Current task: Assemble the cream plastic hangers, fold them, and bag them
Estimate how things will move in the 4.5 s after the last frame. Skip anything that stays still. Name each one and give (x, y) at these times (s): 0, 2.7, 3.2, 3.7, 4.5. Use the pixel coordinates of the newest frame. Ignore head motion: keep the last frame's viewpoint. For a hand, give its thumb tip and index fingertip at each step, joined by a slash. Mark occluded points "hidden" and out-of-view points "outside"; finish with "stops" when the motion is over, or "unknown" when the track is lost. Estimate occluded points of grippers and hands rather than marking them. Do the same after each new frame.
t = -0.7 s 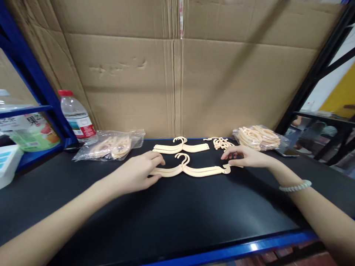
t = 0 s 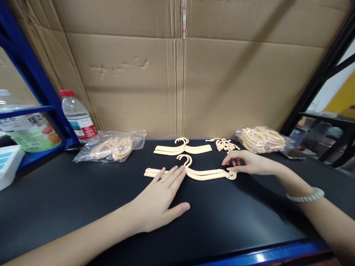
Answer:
cream plastic hanger with end piece: (187, 172) (186, 182) (186, 182) (186, 182) (187, 170)
left hand: (189, 204)/(189, 171) (186, 207)/(196, 193) (185, 205)/(195, 191) (187, 204)/(189, 172) (187, 202)/(183, 172)

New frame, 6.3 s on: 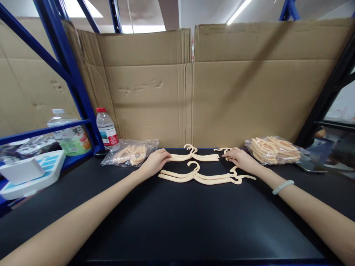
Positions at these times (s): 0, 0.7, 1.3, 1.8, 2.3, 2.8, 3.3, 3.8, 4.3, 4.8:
cream plastic hanger body: (191, 156) (196, 155) (191, 149) (194, 151) (194, 152) (195, 154) (197, 161) (196, 157) (196, 154) (195, 154)
small cream hanger end piece: (226, 154) (237, 146) (230, 151) (230, 147) (235, 151) (234, 152) (231, 156) (232, 153) (237, 146) (236, 149)
left hand: (169, 158)/(171, 161) (169, 165)/(170, 165) (169, 166)/(174, 163) stops
right hand: (229, 158)/(223, 158) (240, 143)/(236, 141) (233, 148)/(229, 146) (229, 153)/(234, 150) (228, 155)/(230, 153) (227, 156)/(232, 158) (225, 163)/(231, 163) (224, 163)/(231, 161) (229, 153)/(233, 154) (230, 158)/(232, 158)

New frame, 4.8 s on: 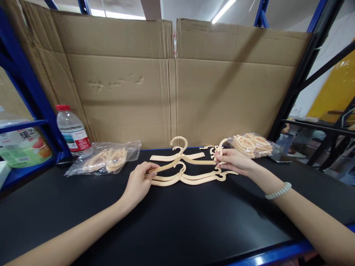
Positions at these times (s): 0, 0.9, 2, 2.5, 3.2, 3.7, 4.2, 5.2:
cream plastic hanger body: (181, 156) (182, 159) (183, 152) (182, 204) (180, 186) (175, 184) stops
small cream hanger end piece: (220, 149) (216, 153) (222, 148) (238, 200) (229, 187) (223, 177) stops
left hand: (155, 173)/(159, 171) (155, 173)/(159, 171) (160, 170)/(164, 165) (141, 203)/(150, 191) (145, 211)/(150, 198) outside/(145, 254) outside/(136, 258) (144, 226)/(144, 230)
right hand: (215, 157)/(217, 158) (209, 159)/(216, 161) (211, 154)/(217, 155) (241, 181)/(237, 178) (213, 186)/(212, 191) (196, 195)/(191, 177) (192, 188)/(187, 176) (192, 189)/(187, 175)

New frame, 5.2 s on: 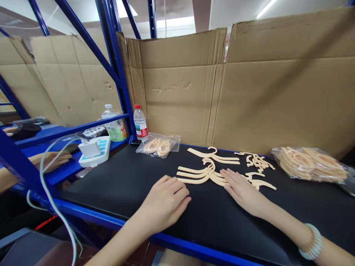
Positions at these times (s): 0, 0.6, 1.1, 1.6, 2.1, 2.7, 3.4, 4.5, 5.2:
cream plastic hanger body: (212, 157) (212, 157) (212, 157) (213, 155) (211, 156) (210, 156) (212, 151) (214, 161) (215, 164)
small cream hanger end piece: hidden hidden hidden hidden (246, 144) (253, 155) (265, 160) (251, 167) (254, 167)
left hand: (189, 197)/(188, 200) (207, 183)/(206, 166) (200, 155)/(201, 147) (202, 153)/(203, 154) (205, 153)/(203, 154) (200, 160)/(198, 160) (201, 160)/(203, 158) (199, 167)/(203, 166) (200, 167)/(203, 167)
right hand: (224, 186)/(220, 173) (224, 184)/(220, 172) (234, 163)/(229, 157) (235, 152)/(235, 149) (245, 139)/(243, 141) (256, 152)/(248, 152) (255, 162)/(257, 157) (245, 170)/(251, 172) (248, 169)/(252, 172)

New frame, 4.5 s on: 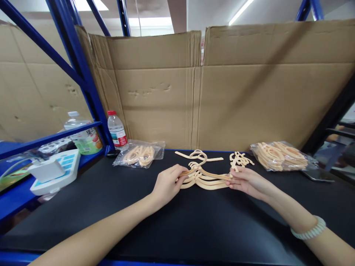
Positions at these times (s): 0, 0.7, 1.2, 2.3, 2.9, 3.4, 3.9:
cream plastic hanger body: (199, 167) (200, 170) (200, 170) (192, 156) (199, 171) stops
small cream hanger end piece: (234, 169) (236, 168) (237, 168) (243, 159) (237, 171) stops
left hand: (185, 175)/(188, 173) (186, 175)/(189, 175) (186, 175)/(189, 176) (185, 170)/(186, 168) (179, 189)/(179, 194) (179, 180)/(179, 185) (194, 194)/(192, 174)
right hand: (229, 173)/(234, 173) (231, 171)/(235, 173) (231, 172)/(236, 174) (242, 158)/(238, 157) (247, 184)/(248, 184) (248, 180)/(248, 181) (220, 188)/(216, 168)

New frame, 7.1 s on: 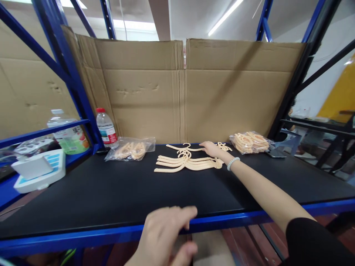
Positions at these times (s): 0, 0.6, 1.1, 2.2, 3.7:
cream plastic hanger body: (187, 149) (193, 138) (180, 141) (178, 150) (181, 153)
small cream hanger end piece: hidden hidden hidden (215, 140) (214, 149)
left hand: (193, 243)/(195, 212) (170, 161)/(170, 161) (169, 156)/(172, 150) (171, 161)/(170, 167) (171, 164)/(168, 168)
right hand: (200, 149)/(198, 147) (210, 142)/(209, 142) (203, 149)/(200, 150) (220, 134)/(218, 133) (210, 148)/(210, 153)

